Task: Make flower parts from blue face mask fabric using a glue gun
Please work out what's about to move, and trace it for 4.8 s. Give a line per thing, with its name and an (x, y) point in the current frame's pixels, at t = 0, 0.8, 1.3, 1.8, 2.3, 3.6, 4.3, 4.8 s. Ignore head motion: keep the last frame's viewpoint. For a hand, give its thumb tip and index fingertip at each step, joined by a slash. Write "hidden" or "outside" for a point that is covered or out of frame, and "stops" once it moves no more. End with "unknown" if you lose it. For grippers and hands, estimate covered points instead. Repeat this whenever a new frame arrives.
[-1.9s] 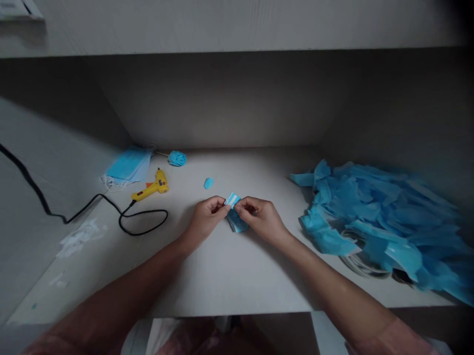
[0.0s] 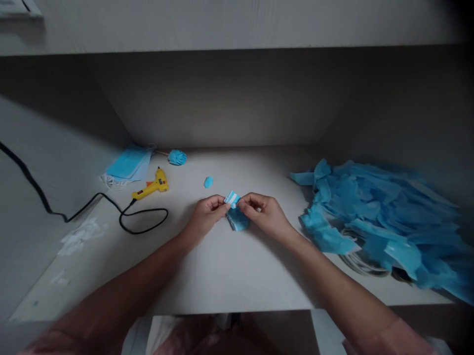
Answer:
white tape backing strip: (233, 199) (245, 191) hidden hidden hidden hidden hidden hidden
left hand: (233, 204)/(227, 210) (226, 200)/(219, 208) (224, 199)/(220, 206) (223, 198)/(219, 205) (226, 202)/(223, 208) (223, 201)/(224, 202) stops
right hand: (240, 205)/(238, 210) (248, 190)/(247, 194) (74, 237)/(80, 242) (96, 219)/(89, 214) (238, 194)/(234, 200) (230, 203)/(220, 203) (231, 202)/(222, 202) (233, 197)/(229, 199)

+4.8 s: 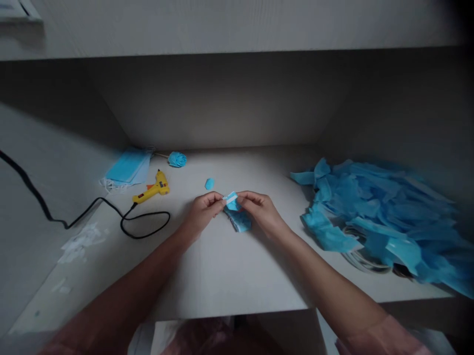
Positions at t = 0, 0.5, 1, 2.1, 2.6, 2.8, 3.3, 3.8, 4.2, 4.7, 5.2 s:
right hand: (236, 199)/(232, 201) (239, 202)/(239, 210) (237, 201)/(238, 209) (237, 204)/(233, 208) (236, 204)/(233, 208) (235, 203)/(235, 208) (236, 202)/(236, 210) (235, 205)/(236, 213) (235, 202)/(237, 209) (235, 202)/(236, 208) (236, 205)/(232, 209)

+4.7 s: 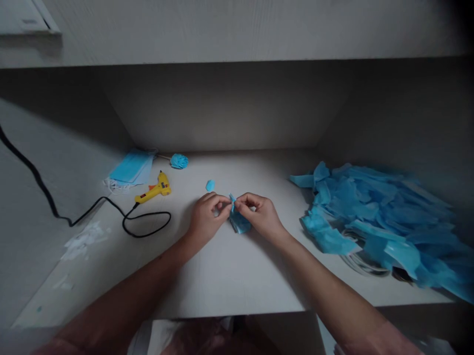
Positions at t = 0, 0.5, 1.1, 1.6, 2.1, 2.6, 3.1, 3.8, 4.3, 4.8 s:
blue fabric petal: (233, 203) (233, 205) (232, 206) (233, 204) (241, 194) (240, 196) (230, 211) (233, 198) (256, 248) (244, 235)
white tape backing strip: hidden hidden hidden hidden (220, 191) (102, 234) hidden hidden hidden hidden
left hand: (227, 204)/(230, 205) (225, 206)/(228, 210) (227, 207)/(229, 209) (228, 207)/(230, 208) (216, 190)/(216, 194) (96, 233)/(100, 237) (203, 213)/(207, 204) (221, 194)/(224, 196) (226, 231)/(238, 232) (226, 231)/(234, 233)
right hand: (236, 203)/(236, 209) (236, 206)/(233, 210) (236, 206)/(233, 211) (237, 206)/(234, 210) (248, 192)/(249, 198) (246, 196)/(245, 197) (235, 208)/(235, 208) (241, 197)/(241, 203) (263, 245)/(262, 247) (249, 230)/(248, 233)

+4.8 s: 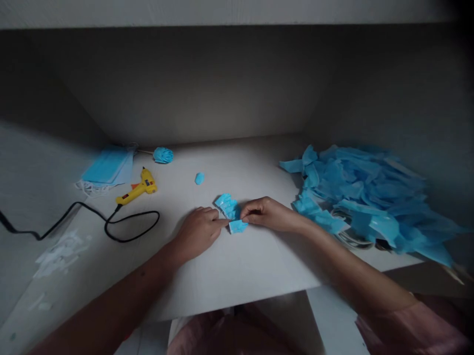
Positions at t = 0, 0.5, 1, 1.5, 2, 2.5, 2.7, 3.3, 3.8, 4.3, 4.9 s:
blue fabric petal: (199, 178) (199, 178) (199, 178) (199, 178) (199, 178) (199, 178) (199, 178) (199, 178) (199, 178) (202, 177) (229, 191)
left hand: (219, 224)/(228, 225) (220, 223)/(227, 225) (217, 221)/(226, 224) (221, 225)/(230, 227) (218, 224)/(229, 228) (219, 223)/(231, 224) (219, 222)/(232, 224) (220, 223)/(230, 225) (202, 197)/(208, 195) (200, 183)/(202, 185) (221, 194)/(222, 198)
right hand: (243, 220)/(242, 224) (244, 215)/(242, 216) (242, 214)/(239, 218) (248, 208)/(239, 210) (251, 208)/(237, 217) (248, 211)/(237, 222) (247, 213)/(235, 222) (248, 211)/(232, 218) (260, 199)/(244, 201) (263, 195)/(250, 193) (232, 198)/(227, 200)

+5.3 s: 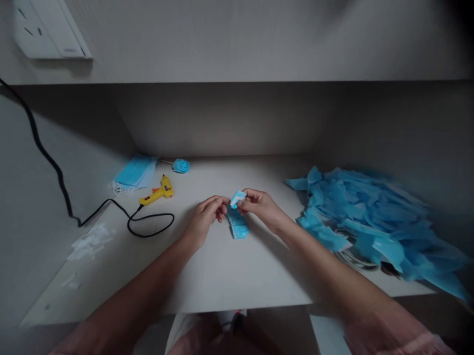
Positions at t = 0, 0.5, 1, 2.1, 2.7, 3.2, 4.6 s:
white tape backing strip: (236, 198) (228, 203) (228, 201) (233, 205) (232, 207) (233, 207) hidden
left hand: (222, 200)/(229, 204) (225, 204)/(224, 208) (224, 203)/(221, 209) (226, 211)/(228, 210) (224, 214)/(228, 215) (224, 213)/(228, 215) (115, 224)/(119, 210)
right hand: (235, 204)/(239, 205) (241, 196)/(237, 193) (235, 208)/(237, 214) (235, 210)/(234, 215) (236, 212)/(235, 218) (237, 211)/(237, 219) (244, 198)/(245, 204)

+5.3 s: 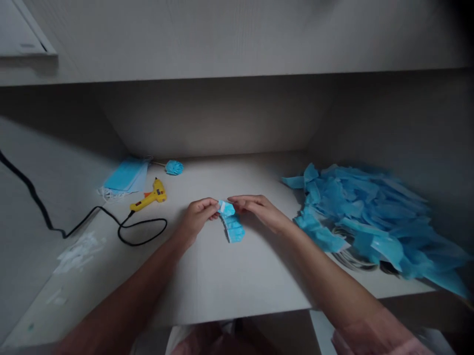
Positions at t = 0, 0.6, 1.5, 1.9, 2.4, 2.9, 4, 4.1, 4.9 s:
right hand: (236, 204)/(228, 206) (230, 208)/(230, 213) (229, 209)/(223, 210) (230, 207)/(226, 209) (231, 203)/(228, 206) (230, 206)/(228, 209) (228, 213)/(230, 220) (230, 213)/(230, 219) (229, 206)/(229, 210)

